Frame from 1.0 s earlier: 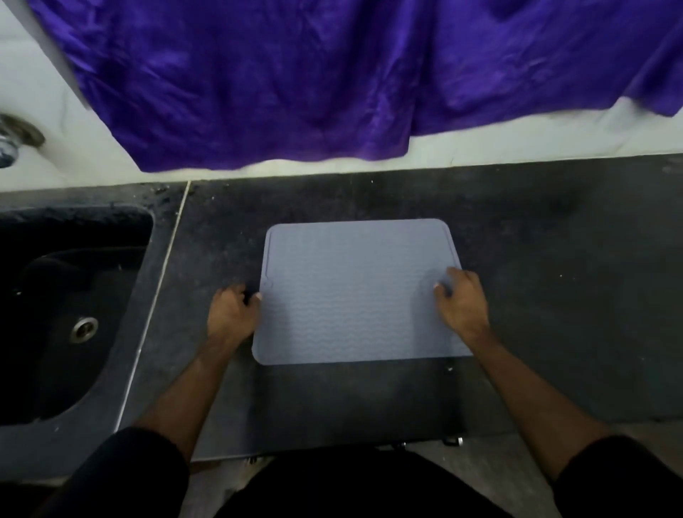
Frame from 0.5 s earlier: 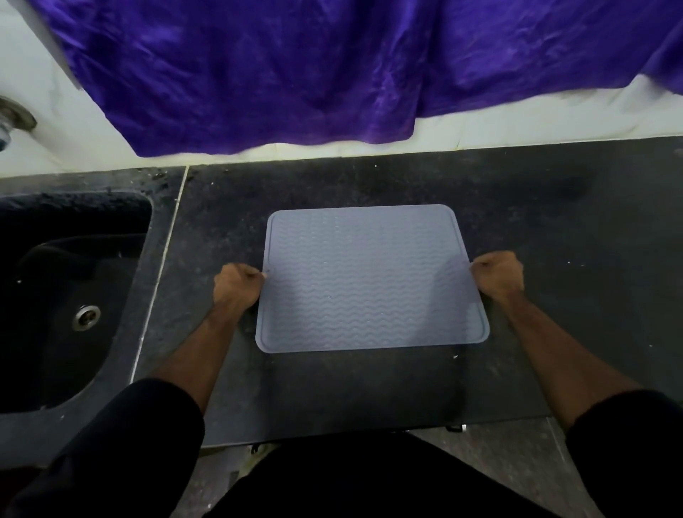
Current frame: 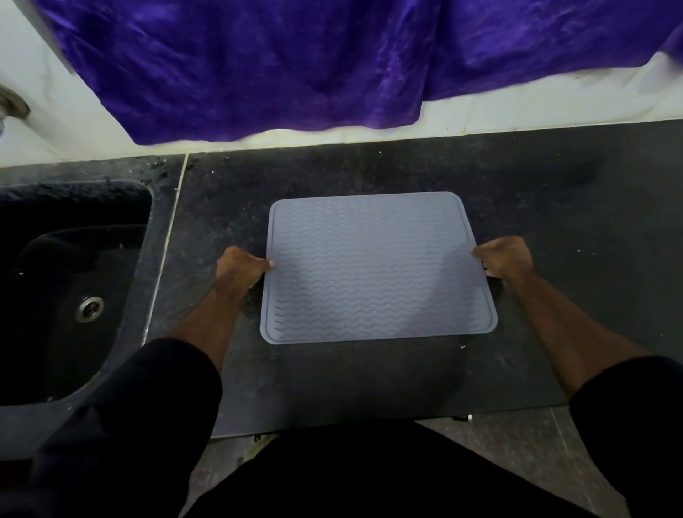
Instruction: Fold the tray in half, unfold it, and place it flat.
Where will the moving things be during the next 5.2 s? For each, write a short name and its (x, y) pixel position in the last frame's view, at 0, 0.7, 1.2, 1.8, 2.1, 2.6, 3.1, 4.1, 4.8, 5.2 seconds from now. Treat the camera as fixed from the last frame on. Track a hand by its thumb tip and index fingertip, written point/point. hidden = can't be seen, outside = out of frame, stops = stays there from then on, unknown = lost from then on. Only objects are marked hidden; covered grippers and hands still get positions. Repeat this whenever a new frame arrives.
grey silicone drying mat tray: (374, 267) (374, 267) (367, 264) (369, 261) (370, 262) (372, 262) (373, 262) (387, 251) (306, 233) (218, 220)
left hand: (276, 262)/(262, 270) (277, 256)/(269, 264) (347, 221)/(345, 227) (358, 225)/(359, 228) (359, 225)/(360, 227) (364, 225)/(362, 227) (365, 226)/(363, 229) (363, 190)/(378, 156) (258, 191)/(272, 192) (166, 175)/(177, 172)
right hand: (472, 251)/(476, 256) (465, 245)/(472, 249) (375, 217)/(382, 221) (358, 224)/(362, 227) (362, 222)/(365, 226) (370, 222)/(369, 223) (373, 222)/(368, 224) (392, 204)/(387, 195) (302, 191)/(292, 187) (214, 172)/(203, 168)

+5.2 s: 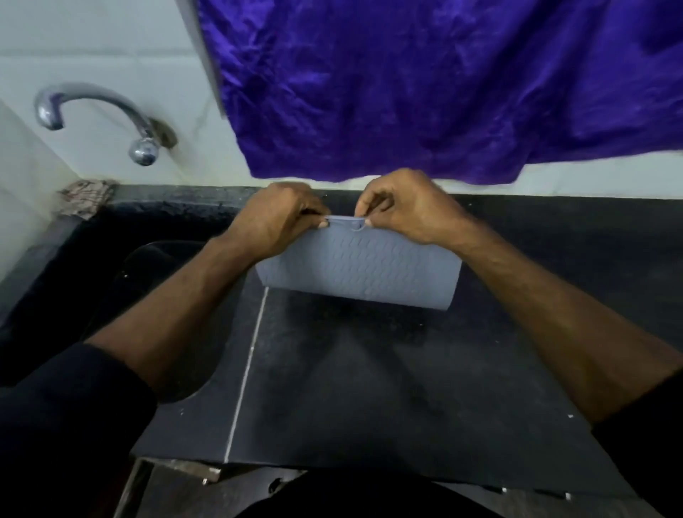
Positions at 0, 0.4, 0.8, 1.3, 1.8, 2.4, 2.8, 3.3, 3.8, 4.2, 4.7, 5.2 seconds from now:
grey silicone drying mat tray: (360, 262) (323, 241) (314, 269) (315, 307) stops
left hand: (323, 218)/(328, 215) (294, 201)/(296, 193) (287, 235)/(290, 228) (262, 241)/(270, 237) (252, 342)/(242, 327) (238, 353)/(230, 357) (231, 354)/(227, 361) (231, 350)/(221, 344) (289, 354)/(294, 289) stops
right hand: (367, 220)/(359, 216) (333, 205)/(326, 194) (324, 234)/(316, 229) (335, 253)/(329, 248) (392, 310)/(394, 326) (396, 333)/(398, 337) (396, 336)/(396, 338) (400, 333)/(401, 340) (338, 327)/(350, 280) (335, 336)/(348, 286) stops

